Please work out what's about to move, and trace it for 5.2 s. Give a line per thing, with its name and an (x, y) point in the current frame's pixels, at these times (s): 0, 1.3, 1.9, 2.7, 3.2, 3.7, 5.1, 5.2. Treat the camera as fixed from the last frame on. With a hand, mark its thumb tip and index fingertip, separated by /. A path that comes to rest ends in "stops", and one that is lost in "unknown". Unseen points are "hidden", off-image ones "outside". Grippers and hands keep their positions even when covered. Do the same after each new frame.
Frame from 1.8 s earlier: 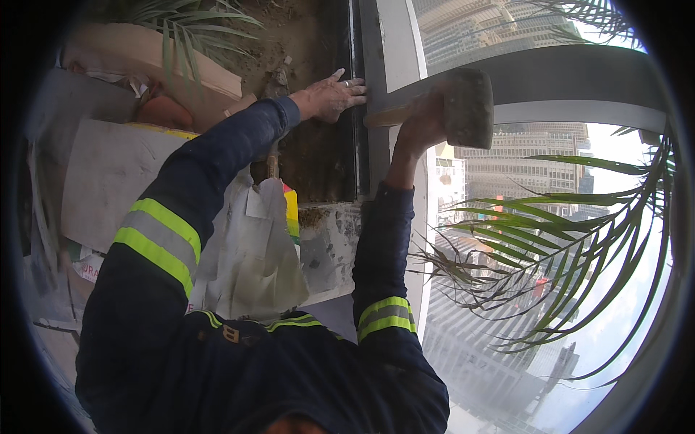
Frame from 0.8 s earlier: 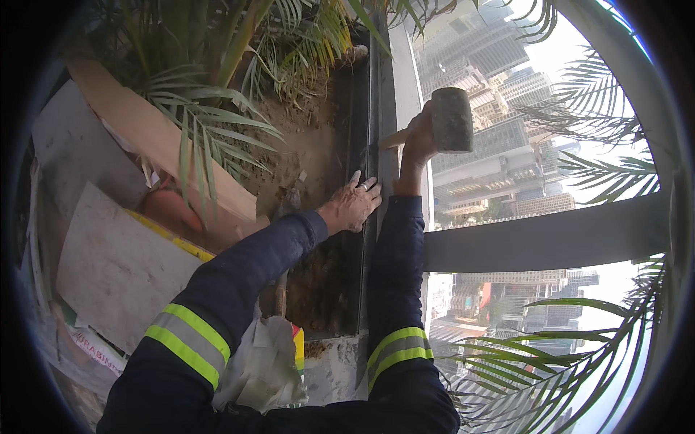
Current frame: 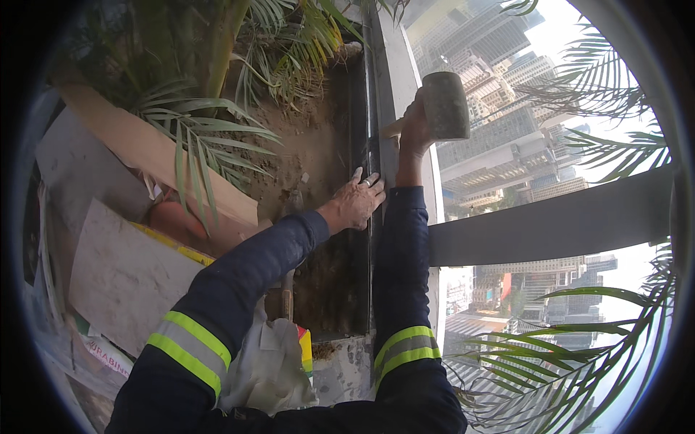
rubber mallet with wooden handle: (437, 109) (472, 311) (460, 320) (460, 333) (468, 369) outside (432, 340) (438, 339)
left hand: (361, 214)/(381, 191) (354, 233)/(383, 218) (353, 232)/(381, 217) (349, 261)/(380, 247) (353, 262)/(379, 246) (363, 360)/(375, 324) (343, 291)/(371, 280) (346, 292)/(373, 280)
right hand: (417, 97)/(424, 90) (457, 271)/(437, 280) (453, 283)/(435, 304) (442, 302)/(429, 319) (465, 341)/(451, 355) (445, 417)/(433, 430) (416, 326)/(420, 321) (420, 325)/(424, 322)

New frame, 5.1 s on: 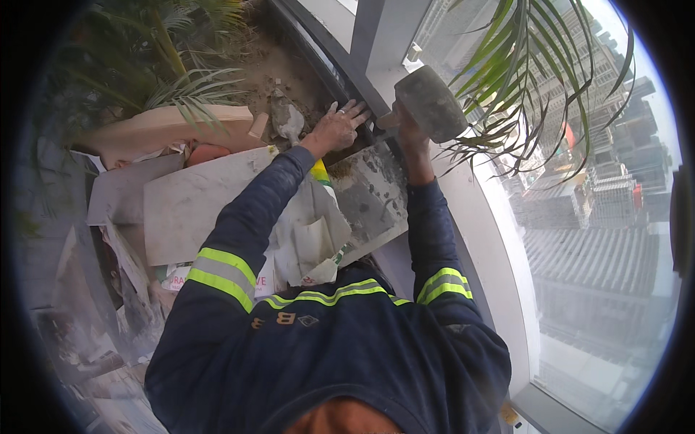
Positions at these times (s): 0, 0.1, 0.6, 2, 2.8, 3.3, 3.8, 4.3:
rubber mallet with wooden handle: (421, 107) (426, 104) (425, 97) (405, 61) (388, 43) (371, 29) (358, 5) outside
left hand: (351, 131)/(367, 111) (353, 130)/(369, 110) (352, 127)/(369, 107) (335, 92)/(347, 74) (324, 81)/(337, 63) (322, 74)/(338, 55) (329, 77)/(338, 54) (335, 81)/(341, 60)
right hand: (394, 100)/(396, 96) (398, 98)/(400, 95) (397, 92)/(402, 83) (373, 56)/(376, 52) (361, 36)/(366, 31) (345, 28)/(346, 23) (329, 3)/outside outside

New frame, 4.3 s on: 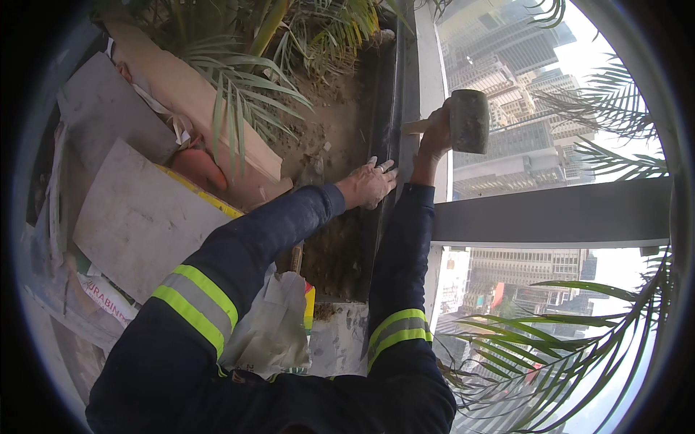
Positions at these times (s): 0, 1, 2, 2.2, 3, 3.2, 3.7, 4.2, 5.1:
rubber mallet with wooden handle: (459, 123) (445, 80) (450, 98) (448, 99) (439, 119) (444, 130) (448, 312) (436, 316) outside
left hand: (371, 196)/(393, 178) (378, 178)/(391, 161) (377, 175)/(392, 157) (377, 177)/(392, 159) (371, 174)/(390, 155) (375, 174)/(394, 156) (363, 208)/(389, 195) unknown
right hand: (441, 100)/(444, 96) (431, 66)/(435, 63) (440, 70)/(442, 68) (434, 77)/(435, 76) (422, 108)/(422, 103) (421, 115)/(427, 109) (444, 264)/(427, 279) (434, 274)/(420, 289) (432, 414)/(416, 415)

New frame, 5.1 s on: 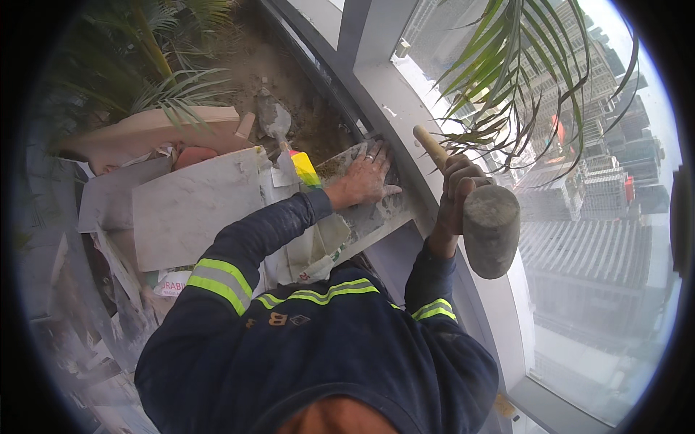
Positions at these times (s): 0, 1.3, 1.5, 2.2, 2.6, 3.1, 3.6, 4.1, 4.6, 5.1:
rubber mallet with wooden handle: (482, 215) (412, 137) (429, 146) (454, 171) (416, 131) (404, 116) (396, 109) (407, 86) (376, 47) (374, 40)
left hand: (397, 184)/(387, 150) (342, 134)/(358, 115) (351, 133)/(365, 111) (349, 127)/(355, 104) (337, 123)/(355, 100) (337, 122)/(354, 101) (337, 123)/(351, 102) (342, 121)/(355, 98) stops
right hand: (461, 174)/(457, 196) (373, 139)/(383, 118) (395, 132)/(401, 123) (436, 133)/(430, 143) (386, 126)/(393, 114) (374, 112)/(382, 96) (370, 102)/(376, 93) (373, 70)/(373, 81) (347, 41)/(346, 40) (350, 30)/(351, 40)

